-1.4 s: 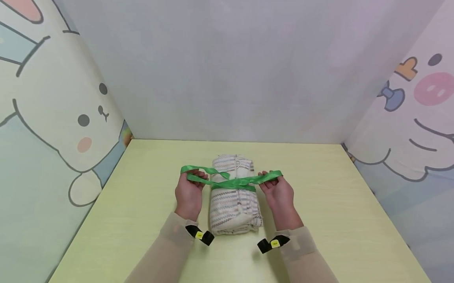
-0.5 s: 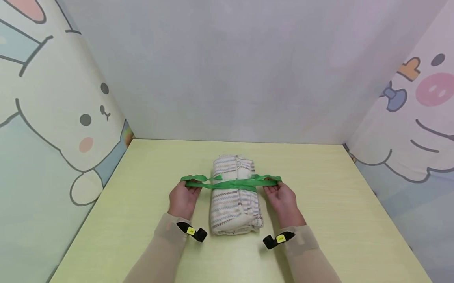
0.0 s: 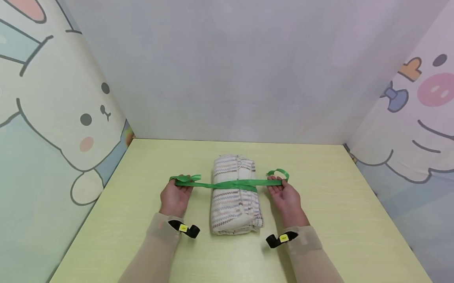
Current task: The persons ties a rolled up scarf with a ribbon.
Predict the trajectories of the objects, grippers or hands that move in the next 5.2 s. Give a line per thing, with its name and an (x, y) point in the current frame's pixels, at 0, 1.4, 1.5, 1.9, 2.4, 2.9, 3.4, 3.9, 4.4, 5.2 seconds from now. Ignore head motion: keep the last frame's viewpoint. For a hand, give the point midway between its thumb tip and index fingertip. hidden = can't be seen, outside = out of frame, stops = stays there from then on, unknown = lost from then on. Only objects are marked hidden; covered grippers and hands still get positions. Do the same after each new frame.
left hand: (177, 178) (160, 177) (161, 177) (159, 180) (160, 184) (159, 184) (137, 187) (158, 170) (206, 180) (217, 192)
right hand: (284, 180) (299, 175) (300, 174) (302, 178) (300, 184) (301, 186) (314, 186) (291, 174) (254, 179) (248, 186)

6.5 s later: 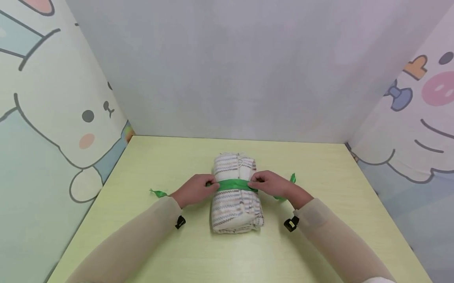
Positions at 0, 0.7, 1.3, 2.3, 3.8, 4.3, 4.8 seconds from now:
left hand: (215, 191) (209, 188) (204, 190) (191, 192) (151, 195) (146, 197) (145, 200)
right hand: (253, 189) (260, 184) (265, 185) (274, 189) (307, 192) (312, 194) (314, 194)

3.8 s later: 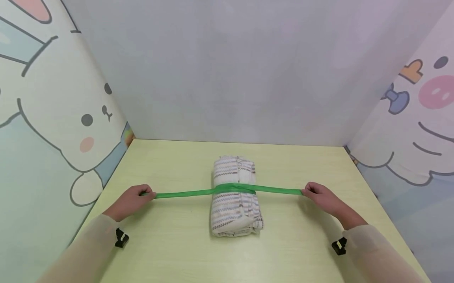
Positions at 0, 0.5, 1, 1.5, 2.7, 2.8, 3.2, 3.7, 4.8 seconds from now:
left hand: (151, 198) (145, 200) (144, 203) (145, 205) (143, 193) (147, 193) (164, 197) (176, 207) (203, 205)
right hand: (307, 194) (312, 196) (314, 196) (307, 200) (297, 190) (295, 190) (285, 193) (274, 205) (264, 195)

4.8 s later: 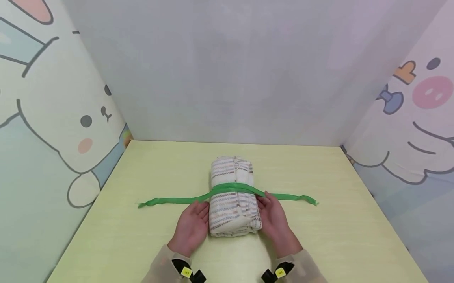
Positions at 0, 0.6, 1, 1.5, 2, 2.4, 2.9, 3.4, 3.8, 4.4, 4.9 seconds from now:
left hand: (200, 205) (198, 195) (198, 186) (203, 182) (196, 180) (194, 178) (192, 178) (189, 179) (193, 177) (204, 175) (220, 175)
right hand: (261, 195) (263, 189) (265, 185) (264, 180) (269, 178) (267, 177) (269, 179) (273, 180) (272, 178) (260, 177) (249, 176)

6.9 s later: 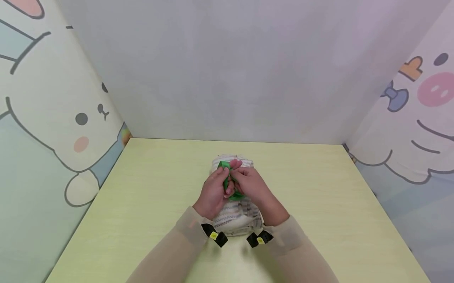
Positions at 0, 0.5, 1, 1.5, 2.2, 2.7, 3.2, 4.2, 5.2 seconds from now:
left hand: (232, 164) (227, 165) (229, 173) (231, 178) (227, 175) (226, 172) (226, 173) (230, 174) (225, 174)
right hand: (232, 178) (233, 178) (234, 183) (232, 169) (234, 175) (234, 177) (231, 179) (244, 173) (256, 174)

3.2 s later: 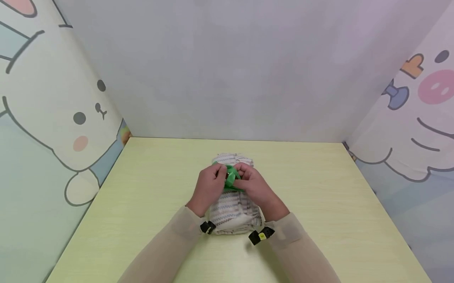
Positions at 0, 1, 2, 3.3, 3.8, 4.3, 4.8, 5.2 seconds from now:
left hand: (225, 173) (229, 174) (224, 174) (184, 167) (179, 168) (173, 172) stops
right hand: (230, 179) (244, 172) (256, 174) (274, 172) (283, 171) (288, 171) (294, 170) (298, 172)

